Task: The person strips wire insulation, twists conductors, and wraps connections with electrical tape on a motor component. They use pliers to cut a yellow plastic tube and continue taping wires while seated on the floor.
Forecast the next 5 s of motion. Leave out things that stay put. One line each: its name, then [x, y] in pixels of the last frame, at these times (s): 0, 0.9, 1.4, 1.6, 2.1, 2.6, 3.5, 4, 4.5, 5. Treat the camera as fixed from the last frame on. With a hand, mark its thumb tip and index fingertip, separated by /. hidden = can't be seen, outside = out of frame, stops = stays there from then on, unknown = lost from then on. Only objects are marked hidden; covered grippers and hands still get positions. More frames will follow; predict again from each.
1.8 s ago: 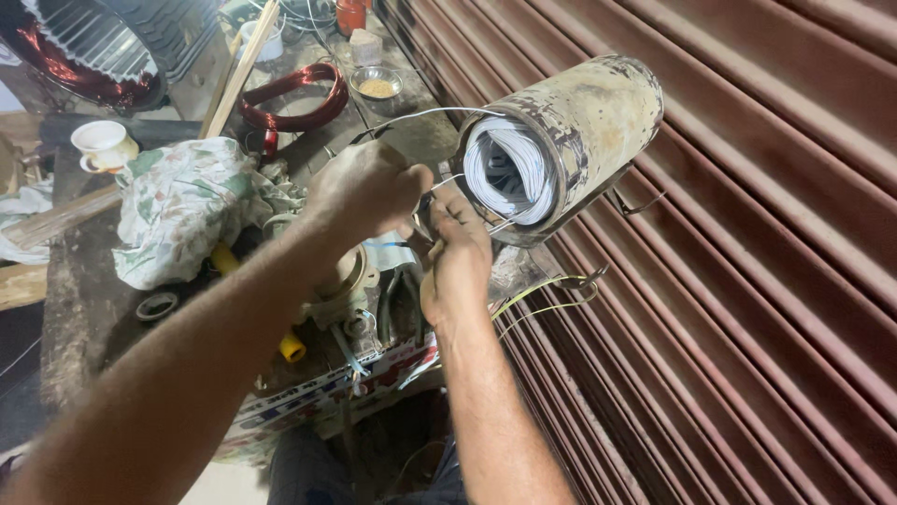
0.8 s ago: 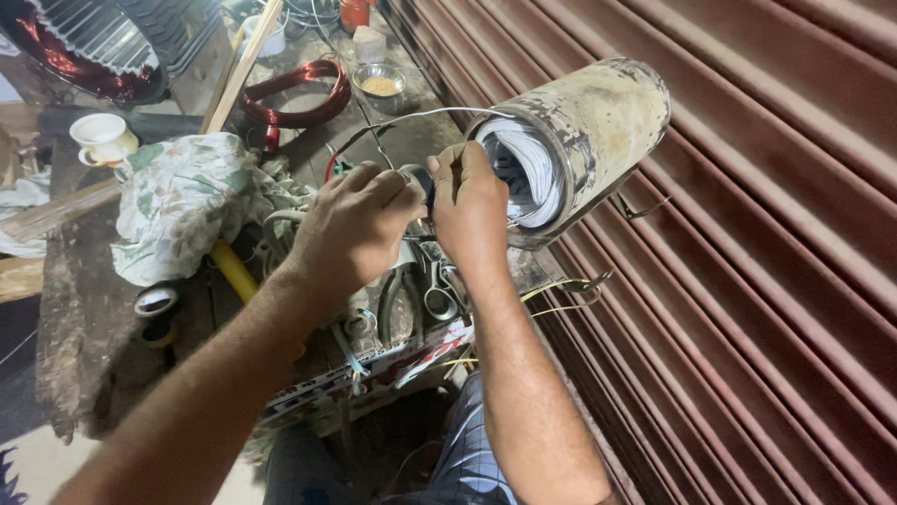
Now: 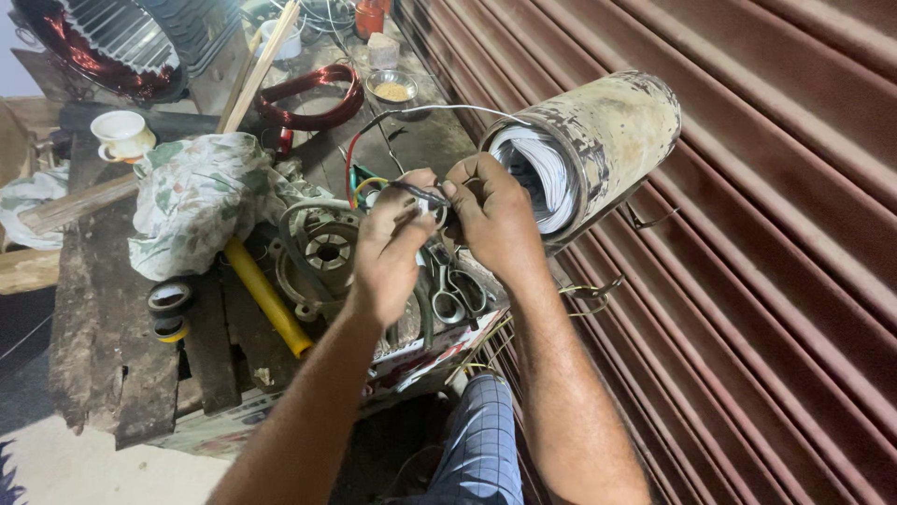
black electrical tape roll: [433, 210] [442, 247] [447, 215] [448, 193] [432, 226] [439, 265] [430, 237] [445, 277] [434, 208] [438, 265]
yellow wire with taped splice: [406, 188] [401, 216] [401, 210] [401, 219] [409, 226] [403, 236] [410, 241] [408, 250] [409, 237] [410, 245]
left hand: [432, 216]/[433, 173] [428, 244]/[450, 241] [421, 220]/[427, 200] [425, 226]/[428, 202] [428, 228]/[423, 221] [427, 255]/[434, 233] [423, 256]/[438, 215] [430, 276]/[441, 274] [425, 263]/[406, 185] [423, 260]/[427, 236]
right hand: [451, 186]/[458, 183] [460, 226]/[457, 214] [458, 231]/[462, 214] [451, 222]/[459, 212] [460, 214]/[469, 208] [454, 232]/[448, 222] [443, 223]/[462, 235] [453, 242]/[446, 229] [446, 232]/[452, 234] [456, 254]/[447, 236]

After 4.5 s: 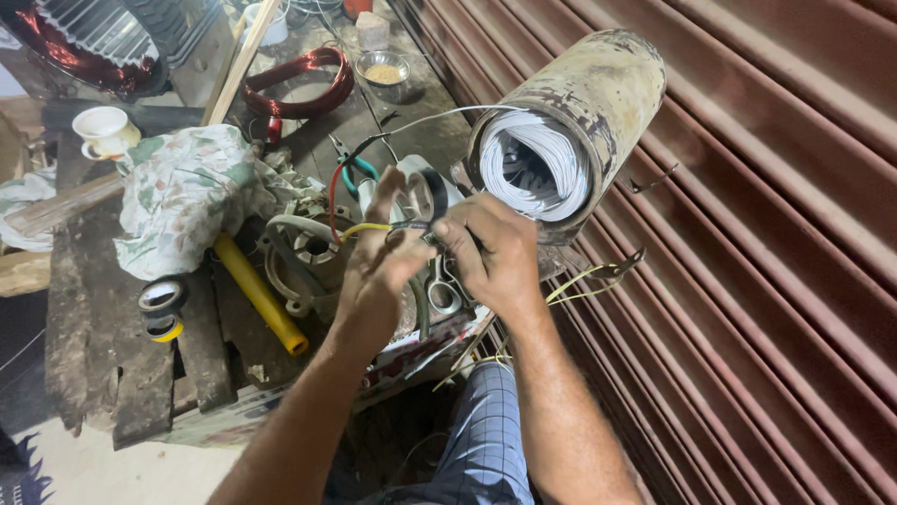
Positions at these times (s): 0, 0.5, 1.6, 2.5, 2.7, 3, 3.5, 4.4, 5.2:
black electrical tape roll: [426, 195] [433, 253] [428, 243] [421, 230] [420, 227] [435, 275] [431, 296] [430, 270] [426, 308]
yellow wire with taped splice: [401, 226] [403, 234] [409, 251] [406, 246] [412, 254] [413, 254] [414, 266] [417, 265] [418, 276]
left hand: [418, 252]/[396, 172] [418, 249]/[421, 224] [414, 257]/[424, 213] [410, 255]/[414, 209] [434, 301]/[404, 199] [423, 268]/[430, 240] [424, 289]/[436, 298] [413, 300]/[421, 262] [414, 303]/[435, 304]
right hand: [440, 220]/[446, 221] [451, 241]/[440, 224] [440, 233]/[448, 235] [443, 249]/[442, 233] [430, 240]/[447, 242] [439, 253]/[440, 238] [441, 265]/[435, 249] [446, 276]/[432, 255] [446, 275]/[434, 260]

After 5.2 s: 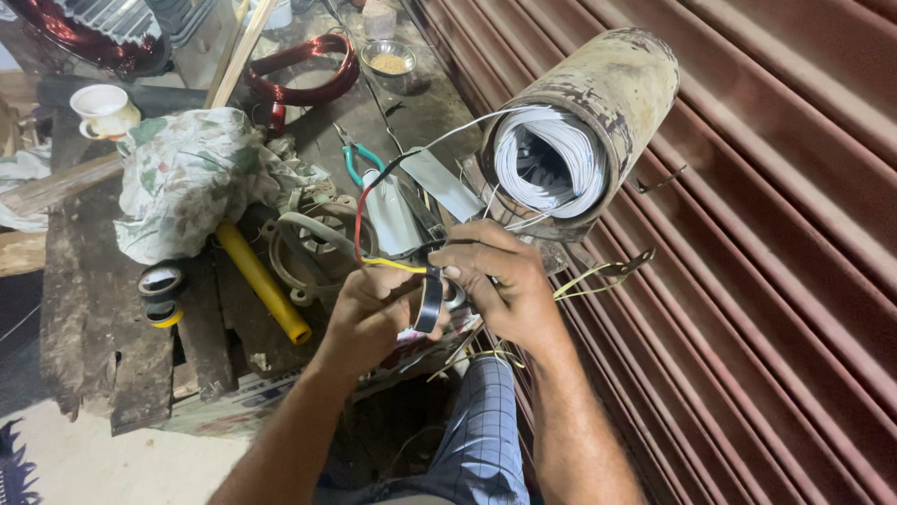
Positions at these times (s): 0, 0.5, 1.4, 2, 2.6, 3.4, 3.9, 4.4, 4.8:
black electrical tape roll: [429, 302] [426, 228] [421, 263] [429, 256] [418, 282] [420, 295] [438, 395] [454, 348] [468, 336]
yellow wire with taped splice: [422, 269] [422, 261] [399, 259] [418, 257] [421, 262] [426, 262] [415, 250] [422, 246] [412, 254]
left hand: [417, 296]/[437, 298] [413, 277]/[409, 198] [399, 264]/[411, 311] [412, 267]/[427, 234] [412, 271]/[424, 251] [384, 271]/[409, 265] [387, 274]/[390, 260] [399, 266]/[410, 249] [448, 349]/[459, 305]
right hand: [450, 269]/[439, 254] [431, 259]/[449, 253] [438, 287]/[442, 258] [485, 245]/[486, 235] [426, 281]/[419, 285] [429, 275]/[412, 280] [426, 382]/[417, 371] [463, 339]/[447, 321] [476, 329]/[478, 311]

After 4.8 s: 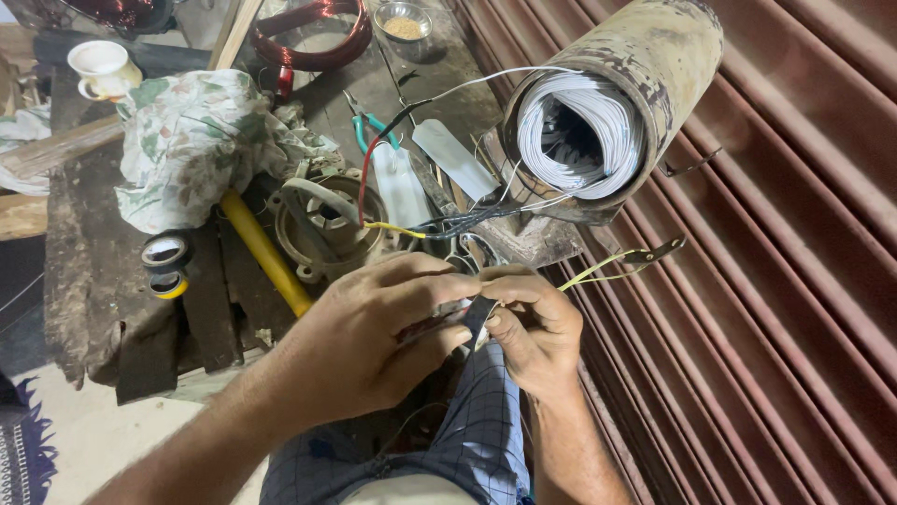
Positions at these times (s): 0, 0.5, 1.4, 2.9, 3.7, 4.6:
black electrical tape roll: [478, 321] [478, 323] [529, 274] hidden hidden hidden
yellow plastic tube roll: [268, 254] [268, 254] [268, 254] [280, 265] [335, 328] [287, 300]
left hand: [458, 335]/[471, 290] [454, 332]/[457, 304] [329, 160]/[338, 141] [268, 250]/[291, 229] [313, 279]/[320, 260] [269, 263]/[265, 255]
right hand: [485, 314]/[489, 295] [478, 305]/[479, 284] [530, 255]/[512, 245] [358, 332]/[359, 314] [348, 348]/[333, 308] [375, 304]/[378, 283]

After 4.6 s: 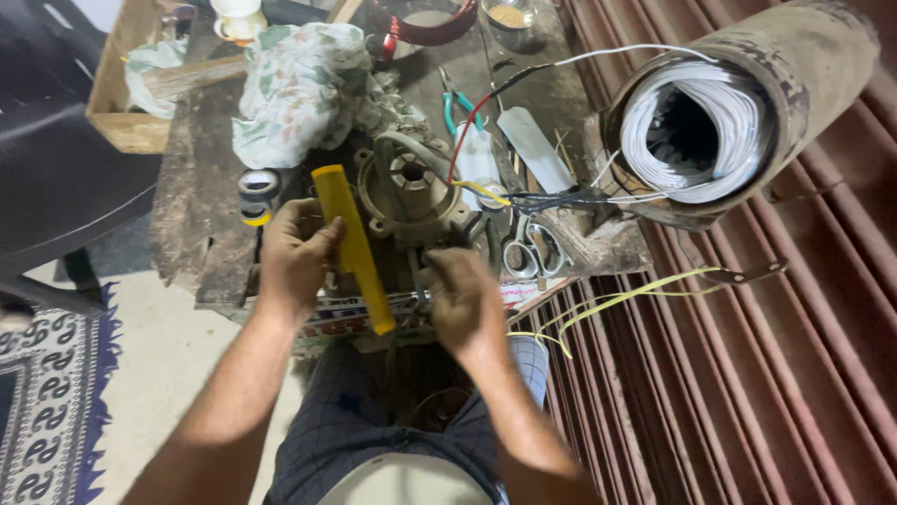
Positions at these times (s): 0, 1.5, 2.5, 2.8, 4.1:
yellow plastic tube roll: [353, 248] [354, 257] [356, 259] [360, 258] [360, 265]
large metal scissors: [523, 230] [515, 350] [499, 362] [431, 376] [415, 378]
right hand: [428, 275]/[434, 256] [517, 425]/[534, 403] [495, 442]/[512, 425] [444, 425]/[449, 408] [478, 397]/[431, 452]

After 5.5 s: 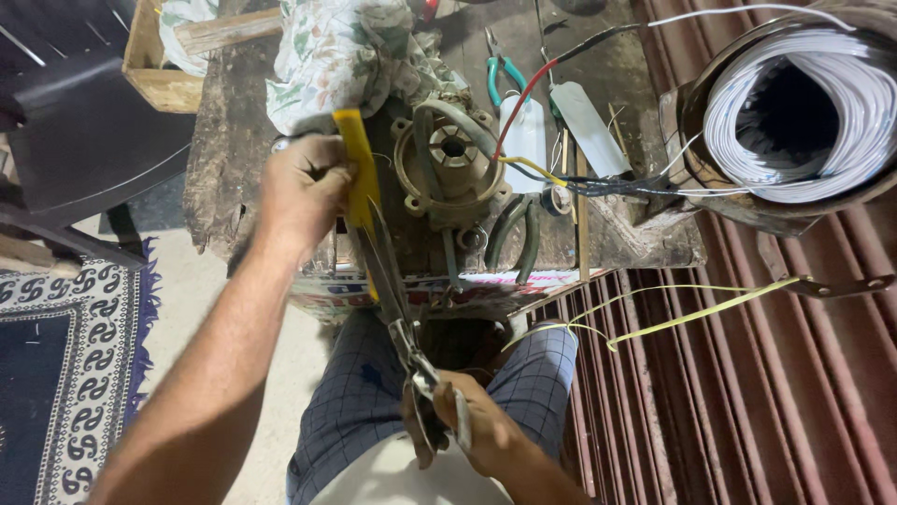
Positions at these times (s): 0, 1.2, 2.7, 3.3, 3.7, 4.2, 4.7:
yellow plastic tube roll: [362, 203] [367, 176] [374, 186] [374, 186] [374, 186] [355, 181] [336, 193]
large metal scissors: [406, 344] [409, 332] [393, 323] [396, 314] [397, 308] [392, 303] [448, 279]
black strip with yellow backing: hidden [356, 231] [357, 232] [347, 233] [322, 213] [331, 201] [310, 180]
left hand: [352, 168]/[353, 153] [363, 233]/[358, 204] [369, 245]/[365, 213] [357, 242]/[357, 208] [319, 224]/[343, 201] [318, 200]/[346, 178] [297, 180]/[338, 134]
right hand: [445, 386]/[408, 415] [421, 377]/[411, 401] [394, 366]/[392, 385] [416, 347]/[402, 378] [417, 346]/[406, 372] [432, 330]/[401, 370] [464, 362]/[504, 332]

